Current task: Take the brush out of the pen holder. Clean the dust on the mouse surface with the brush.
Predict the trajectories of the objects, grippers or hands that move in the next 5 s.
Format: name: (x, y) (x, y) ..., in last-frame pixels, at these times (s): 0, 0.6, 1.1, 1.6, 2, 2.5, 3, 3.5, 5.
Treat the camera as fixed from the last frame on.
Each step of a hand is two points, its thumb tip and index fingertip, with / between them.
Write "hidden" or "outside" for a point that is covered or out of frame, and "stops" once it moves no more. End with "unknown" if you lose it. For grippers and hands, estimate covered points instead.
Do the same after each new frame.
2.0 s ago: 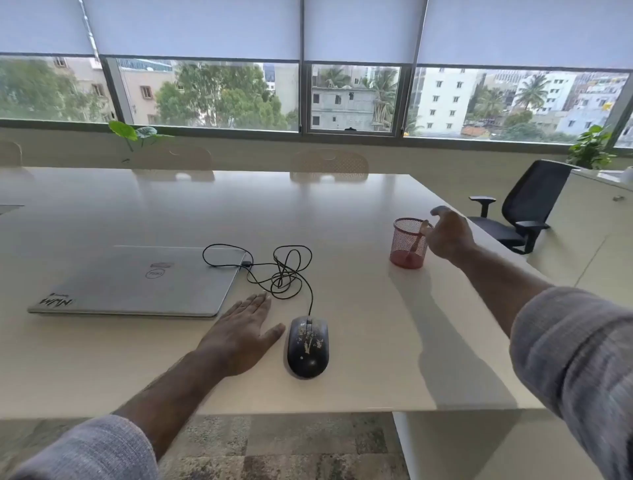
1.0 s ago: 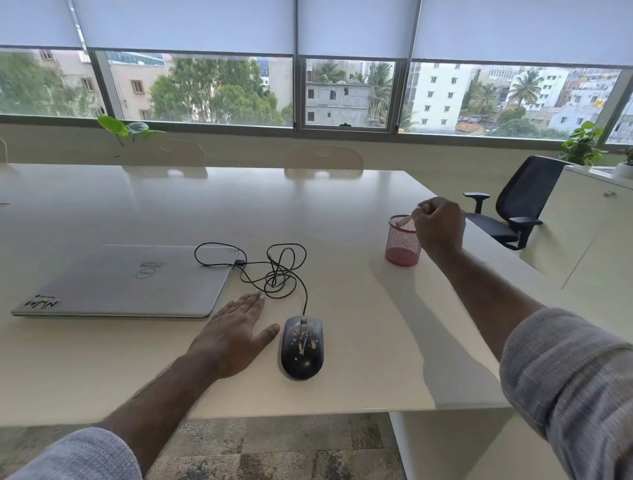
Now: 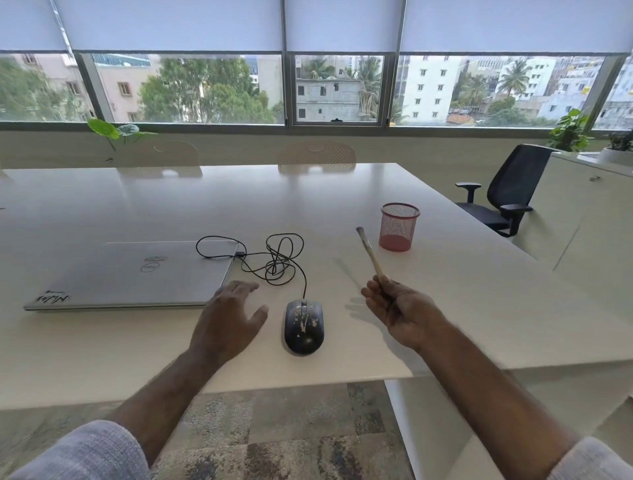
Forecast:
small wooden-handled brush: (374, 261) (345, 276) (324, 284) (325, 292) (327, 296) (331, 304) (371, 309) (390, 345) (376, 405)
black wired mouse: (304, 328) (304, 328) (305, 327) (303, 333) (305, 337) (304, 348) (303, 383) (307, 417) outside
left hand: (265, 307)/(255, 285) (308, 367)/(289, 289) (313, 366)/(291, 288) (311, 377)/(288, 293) (316, 380)/(294, 303) (315, 396)/(296, 307) (312, 446)/(298, 336) outside/(302, 364) outside/(310, 426)
right hand: (378, 279)/(371, 281) (354, 296)/(348, 299) (336, 301)/(331, 308) (337, 309)/(333, 315) (341, 314)/(334, 321) (348, 325)/(340, 331) (394, 327)/(384, 320) (416, 337)/(408, 340) (393, 374)/(392, 379)

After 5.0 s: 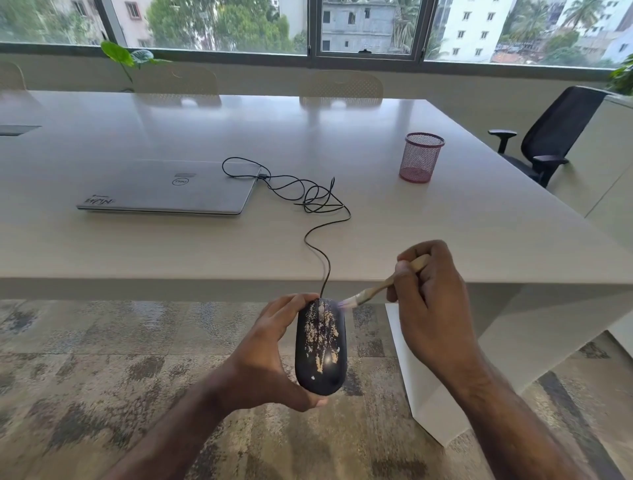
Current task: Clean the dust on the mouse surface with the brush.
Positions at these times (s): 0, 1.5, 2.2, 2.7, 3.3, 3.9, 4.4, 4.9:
small wooden-handled brush: (383, 285) (365, 284) (363, 282) (361, 295) (362, 293) (375, 288) (368, 297) (380, 299)
left hand: (321, 405)/(326, 299) (315, 417)/(317, 308) (315, 415)/(321, 309) (313, 414)/(316, 307) (314, 414)/(314, 306) (315, 412)/(316, 306) (314, 409)/(316, 303) (316, 412)/(320, 309)
right hand: (400, 260)/(399, 263) (379, 265)/(378, 267) (383, 261)/(378, 266) (377, 269)/(377, 275) (383, 269)/(382, 274) (393, 267)/(391, 270) (386, 274)/(386, 276) (396, 275)/(395, 279)

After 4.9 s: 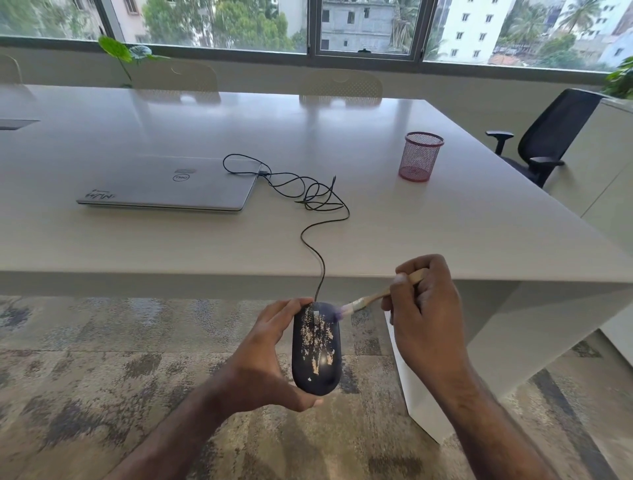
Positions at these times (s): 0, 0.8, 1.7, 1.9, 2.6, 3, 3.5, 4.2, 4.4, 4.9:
small wooden-handled brush: (382, 294) (372, 302) (377, 308) (369, 307) (365, 302) (365, 301) (369, 296) (375, 294) (374, 287) (374, 300)
right hand: (397, 270)/(396, 274) (374, 289)/(377, 290) (385, 286)/(386, 294) (379, 287)/(381, 292) (374, 282)/(378, 288) (373, 283)/(375, 287) (377, 278)/(379, 283) (380, 277)/(386, 281) (379, 277)/(383, 281) (385, 276)/(389, 291)

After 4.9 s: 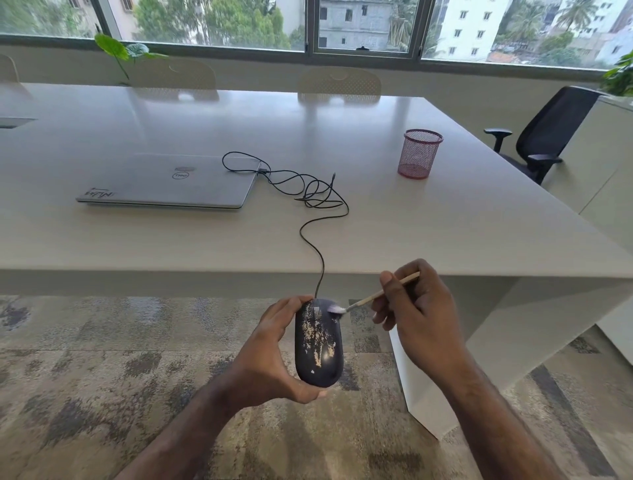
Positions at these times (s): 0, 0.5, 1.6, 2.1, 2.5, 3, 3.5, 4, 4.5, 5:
small wooden-handled brush: (375, 296) (382, 288) (369, 302) (375, 303) (374, 306) (371, 301) (365, 312) (367, 320) (382, 296) (384, 298)
left hand: (321, 394)/(322, 300) (322, 393)/(322, 300) (321, 391)/(320, 298) (315, 387)/(314, 300) (315, 389)/(312, 301) (317, 390)/(318, 301) (317, 387)/(315, 298) (319, 383)/(317, 296) stops
right hand: (385, 272)/(390, 287) (393, 266)/(397, 280) (381, 278)/(385, 292) (387, 276)/(390, 293) (387, 278)/(387, 296) (385, 276)/(384, 292) (376, 286)/(379, 302) (379, 289)/(381, 303) (397, 272)/(398, 286) (397, 277)/(399, 292)

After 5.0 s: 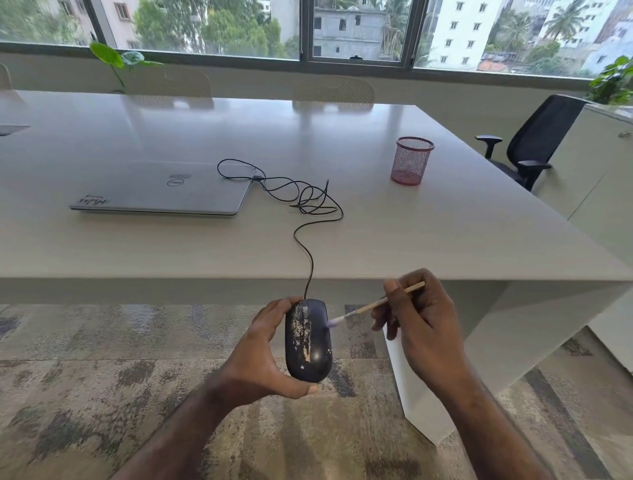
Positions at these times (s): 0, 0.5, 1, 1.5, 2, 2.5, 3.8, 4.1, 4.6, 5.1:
small wooden-handled brush: (377, 303) (371, 313) (347, 333) (342, 331) (329, 327) (341, 315) (353, 304) (346, 311) (351, 307) (355, 308)
right hand: (390, 282)/(391, 297) (383, 294)/(386, 306) (358, 313)/(359, 323) (352, 313)/(352, 321) (340, 315)/(337, 320) (354, 302)/(350, 308) (366, 292)/(362, 299) (357, 299)/(353, 306) (363, 295)/(358, 302) (366, 296)/(363, 304)

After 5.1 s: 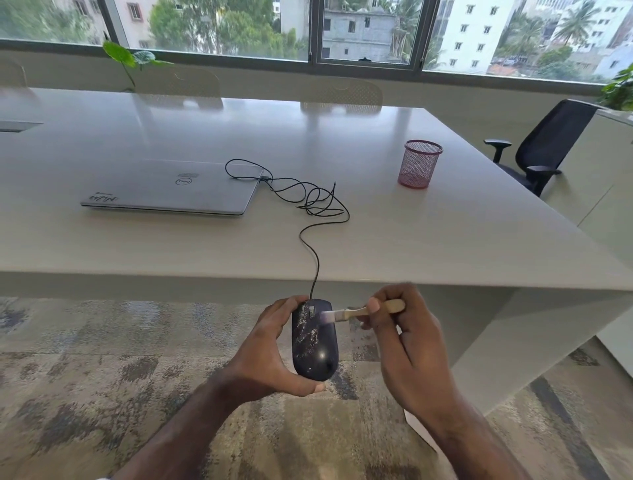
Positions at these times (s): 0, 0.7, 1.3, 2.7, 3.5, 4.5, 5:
small wooden-handled brush: (361, 312) (350, 326) (360, 321) (346, 341) (335, 340) (344, 311) (345, 312)
right hand: (373, 300)/(369, 308) (360, 315)/(359, 323) (369, 308)/(366, 317) (355, 326)/(357, 336) (343, 325)/(345, 334) (355, 301)/(351, 309) (356, 301)/(353, 310)

